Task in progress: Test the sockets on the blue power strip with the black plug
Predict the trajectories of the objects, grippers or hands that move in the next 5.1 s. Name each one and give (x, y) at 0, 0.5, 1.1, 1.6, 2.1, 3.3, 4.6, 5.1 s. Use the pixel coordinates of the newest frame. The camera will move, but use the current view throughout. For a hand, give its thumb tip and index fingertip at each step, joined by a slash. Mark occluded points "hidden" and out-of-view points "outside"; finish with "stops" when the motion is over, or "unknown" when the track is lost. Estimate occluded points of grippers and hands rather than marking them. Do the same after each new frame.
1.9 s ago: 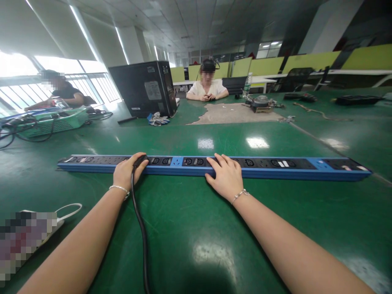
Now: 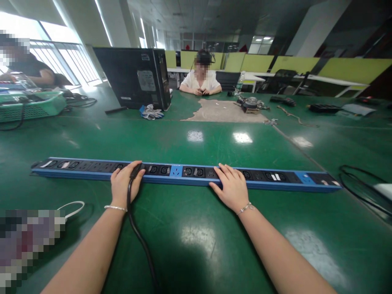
black plug with power cable: (137, 170) (148, 165) (172, 169) (175, 172) (175, 171) (174, 173) (212, 174) (212, 174)
left hand: (143, 170)/(141, 162) (151, 167)/(150, 159) (173, 171)/(175, 164) (176, 174)/(178, 165) (178, 178)/(175, 161) (171, 176)/(168, 163) (178, 180)/(170, 163) (178, 181)/(170, 164)

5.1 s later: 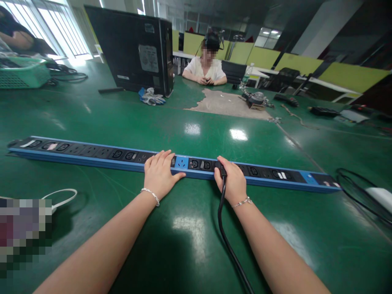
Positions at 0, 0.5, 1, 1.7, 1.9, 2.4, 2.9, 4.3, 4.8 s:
black plug with power cable: (220, 168) (221, 167) (222, 167) (276, 169) (273, 171) (272, 173) (271, 173) (309, 176) (306, 178)
right hand: (217, 170)/(217, 159) (217, 168)/(217, 160) (218, 168)/(217, 160) (275, 170)/(272, 164) (270, 171)/(266, 164) (267, 174)/(265, 165) (267, 173)/(266, 165) (307, 175)/(305, 171) (301, 177)/(300, 171)

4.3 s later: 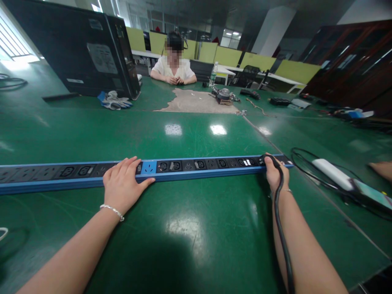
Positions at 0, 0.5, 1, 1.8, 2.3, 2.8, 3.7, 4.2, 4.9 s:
black plug with power cable: (269, 158) (267, 161) (284, 160) (277, 158) (277, 161) (282, 158) (268, 159) stops
right hand: (267, 158)/(266, 155) (263, 161)/(262, 156) (288, 160)/(283, 155) (275, 159)/(273, 155) (272, 161)/(270, 156) (295, 160)/(290, 156) (270, 157)/(268, 159) (268, 157)/(267, 159) (263, 162)/(264, 160)

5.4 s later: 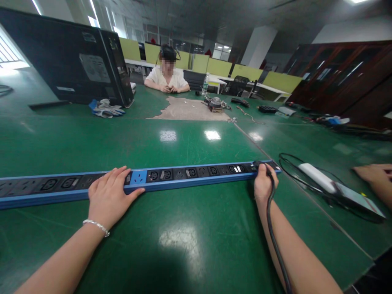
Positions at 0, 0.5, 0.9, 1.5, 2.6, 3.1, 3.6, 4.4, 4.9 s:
black plug with power cable: (257, 166) (229, 166) (229, 168) (228, 172) (226, 185) hidden hidden (226, 171) (184, 156)
left hand: (141, 186)/(130, 170) (142, 186)/(130, 169) (141, 186)/(130, 169) (141, 185)/(130, 168) (230, 171)/(224, 169) (235, 173)/(232, 172) (235, 170)/(231, 171) (224, 172)/(228, 165) (191, 160)/(188, 150)
right hand: (264, 166)/(263, 165) (230, 167)/(229, 161) (228, 168)/(225, 163) (224, 170)/(224, 163) (226, 178)/(223, 167) (225, 177)/(225, 167) (226, 177)/(224, 167) (227, 175)/(225, 164) (228, 177)/(225, 164)

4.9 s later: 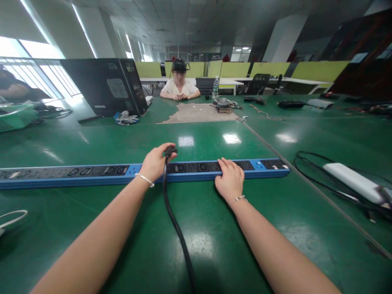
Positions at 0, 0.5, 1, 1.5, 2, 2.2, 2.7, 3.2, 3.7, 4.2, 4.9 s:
black plug with power cable: (170, 151) (163, 163) (163, 165) (164, 165) (167, 168) (167, 170) stops
left hand: (176, 155)/(176, 147) (168, 166)/(169, 160) (169, 168)/(169, 161) (169, 168)/(170, 161) (172, 170)/(172, 163) (172, 172)/(172, 164) (175, 176)/(174, 159) (176, 177)/(173, 160) (173, 173)/(174, 160) (171, 170)/(174, 163) (171, 170)/(173, 162)
right hand: (221, 175)/(218, 161) (222, 175)/(217, 161) (222, 175)/(218, 161) (222, 175)/(218, 162) (221, 175)/(217, 162) (221, 175)/(218, 162) (206, 184)/(199, 167) (188, 183)/(189, 165) (182, 181)/(177, 167) (184, 182)/(178, 169) (184, 181)/(179, 170)

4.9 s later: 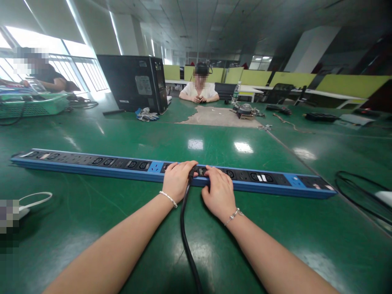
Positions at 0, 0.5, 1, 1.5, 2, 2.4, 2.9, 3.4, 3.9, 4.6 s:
black plug with power cable: (194, 171) (186, 157) (141, 155) (150, 162) (153, 167) (153, 168) (154, 168) (113, 150) (114, 159) (115, 163)
left hand: (196, 172)/(197, 164) (192, 161)/(192, 152) (144, 156)/(145, 147) (157, 166)/(158, 157) (158, 168)/(160, 160) (158, 172)/(160, 161) (158, 169)/(160, 162) (119, 152)/(117, 146) (118, 161)/(120, 154) (114, 167)/(122, 156)

